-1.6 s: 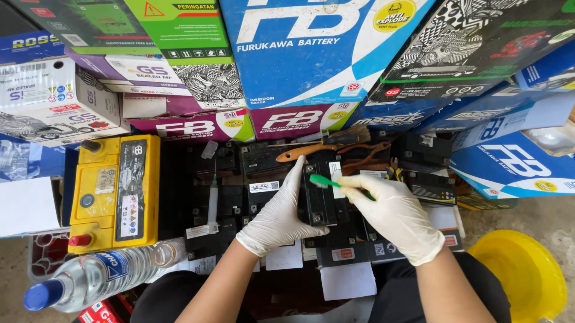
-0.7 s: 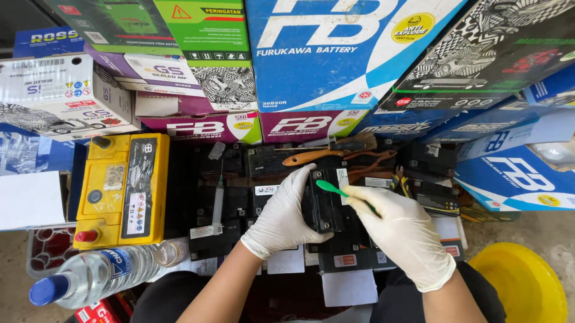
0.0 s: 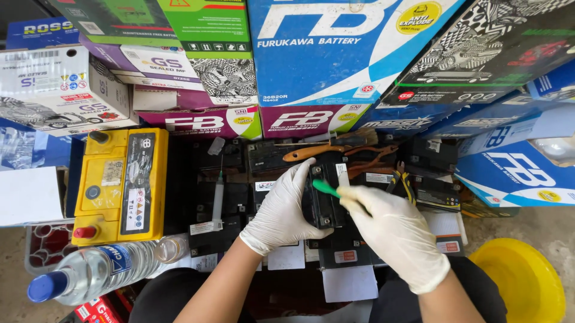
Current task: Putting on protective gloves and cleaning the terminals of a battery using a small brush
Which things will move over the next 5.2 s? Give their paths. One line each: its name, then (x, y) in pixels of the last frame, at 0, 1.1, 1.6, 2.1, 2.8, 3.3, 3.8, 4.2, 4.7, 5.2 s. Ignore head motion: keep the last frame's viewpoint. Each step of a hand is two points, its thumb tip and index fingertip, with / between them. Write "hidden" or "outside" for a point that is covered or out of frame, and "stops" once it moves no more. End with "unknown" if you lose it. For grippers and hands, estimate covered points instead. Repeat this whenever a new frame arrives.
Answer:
small black GS battery: (327, 192) (328, 192) (328, 194) (328, 191) (340, 188) stops
green toothbrush: (338, 195) (357, 214) (348, 180) (340, 180) (353, 165) (355, 167) (362, 175) (337, 183) (370, 184) (381, 158)
left hand: (331, 232)/(315, 159) (332, 228)/(316, 158) (341, 231)/(314, 157) (349, 225)/(299, 160) (328, 201)/(328, 153) (331, 201)/(324, 155) (332, 198)/(322, 158) (334, 198)/(322, 158) (336, 197)/(320, 160) (331, 191)/(318, 160)
right hand: (345, 204)/(338, 192) (373, 217)/(357, 211) (331, 203)/(342, 177) (324, 218)/(336, 170) (347, 202)/(343, 160) (347, 196)/(341, 161) (371, 192)/(367, 174) (358, 206)/(354, 185) (379, 214)/(376, 187) (375, 163)/(378, 150)

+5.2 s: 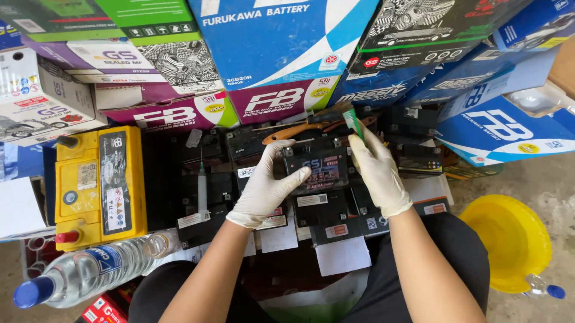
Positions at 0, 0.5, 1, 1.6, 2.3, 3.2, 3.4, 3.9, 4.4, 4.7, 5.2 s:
green toothbrush: (358, 129) (341, 137) (335, 131) (346, 156) (305, 160) (304, 163) (312, 183) (306, 185) (304, 182) (291, 160) (345, 158)
left hand: (309, 168)/(295, 139) (310, 166)/(297, 141) (304, 194)/(288, 140) (308, 191)/(287, 143) (278, 159)/(284, 141) (282, 154)/(284, 141) (281, 155)/(287, 142) (280, 155)/(286, 143) stops
right hand: (351, 135)/(354, 122) (329, 145)/(329, 132) (327, 136)/(324, 129) (352, 168)/(346, 143) (314, 179)/(307, 155) (317, 182)/(305, 158) (327, 205)/(314, 180) (320, 206)/(307, 181) (317, 205)/(306, 180) (303, 177)/(292, 155) (354, 183)/(350, 159)

